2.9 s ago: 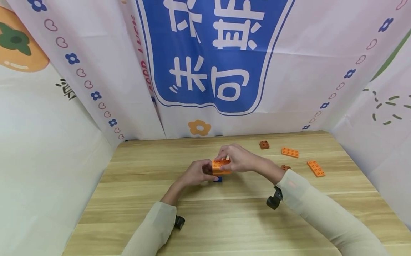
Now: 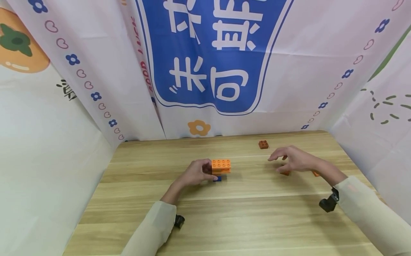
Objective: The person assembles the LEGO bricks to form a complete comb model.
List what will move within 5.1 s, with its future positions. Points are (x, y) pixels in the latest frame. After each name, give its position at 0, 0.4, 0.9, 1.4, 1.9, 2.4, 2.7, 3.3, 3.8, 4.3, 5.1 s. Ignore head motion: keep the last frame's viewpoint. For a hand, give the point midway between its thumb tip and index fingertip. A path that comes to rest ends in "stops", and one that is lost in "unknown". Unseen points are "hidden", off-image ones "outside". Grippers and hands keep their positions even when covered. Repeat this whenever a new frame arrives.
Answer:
brown square LEGO brick: (286, 172) (286, 172) (286, 172) (284, 172) (281, 172) (278, 170) (275, 169) (267, 167) (261, 166) (255, 165) (243, 164)
right hand: (267, 166) (273, 169) (277, 172) (278, 172) (276, 173) (273, 171) (270, 171) (261, 168) (255, 166) (249, 166) (238, 165)

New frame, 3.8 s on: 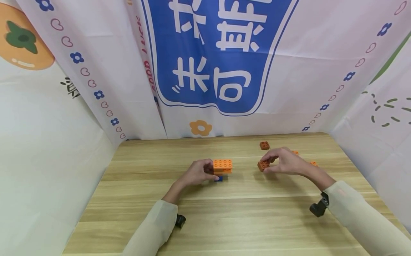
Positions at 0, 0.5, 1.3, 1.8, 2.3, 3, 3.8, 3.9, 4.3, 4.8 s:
brown square LEGO brick: (263, 166) (257, 165) (246, 164) (239, 163) (229, 161) (220, 160) stops
right hand: (256, 167) (251, 166) (239, 166) (232, 165) (222, 163) (212, 162) stops

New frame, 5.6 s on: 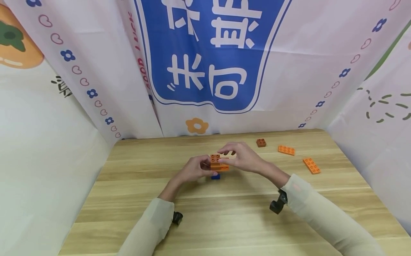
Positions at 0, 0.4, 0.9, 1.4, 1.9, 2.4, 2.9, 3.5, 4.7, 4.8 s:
right hand: (213, 157) (226, 156) (243, 157) (259, 155) (269, 152) (275, 150) (277, 150) (276, 151) (273, 156) (272, 156)

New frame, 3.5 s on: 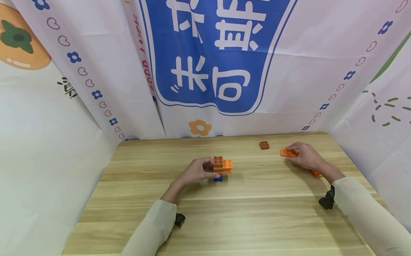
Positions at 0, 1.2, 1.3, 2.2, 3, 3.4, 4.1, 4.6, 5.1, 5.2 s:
flat orange LEGO plate: (289, 153) (286, 158) (285, 158) (273, 157) (260, 157) (255, 156) (242, 154) (234, 155) (227, 157) (226, 158)
right hand: (279, 154) (276, 158) (275, 159) (263, 158) (250, 158) (243, 159) (232, 157) (223, 157) (217, 159) (216, 160)

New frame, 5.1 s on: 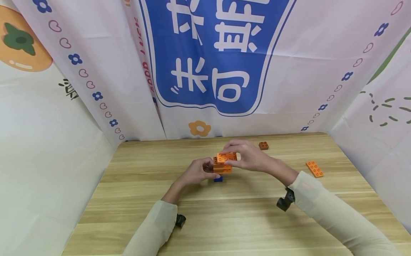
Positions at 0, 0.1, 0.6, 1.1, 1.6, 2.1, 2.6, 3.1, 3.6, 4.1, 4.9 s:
right hand: (217, 159) (216, 160) (213, 162) (212, 161) (213, 160) (213, 161) (213, 160) (215, 156) (224, 152) (233, 150) (250, 147)

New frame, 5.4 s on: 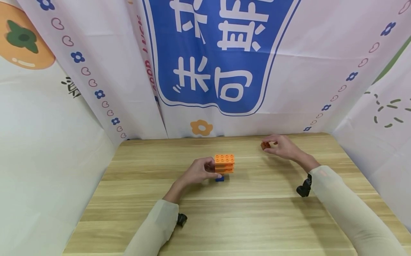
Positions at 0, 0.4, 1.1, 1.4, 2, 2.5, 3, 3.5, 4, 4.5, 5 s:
brown square LEGO brick: (265, 145) (265, 145) (265, 146) (264, 148) (264, 150) (262, 151) (260, 149) (258, 149) (253, 149) (247, 148) (239, 148)
right hand: (257, 145) (259, 145) (258, 146) (258, 148) (257, 150) (256, 150) (254, 149) (251, 148) (246, 149) (239, 148) (231, 149)

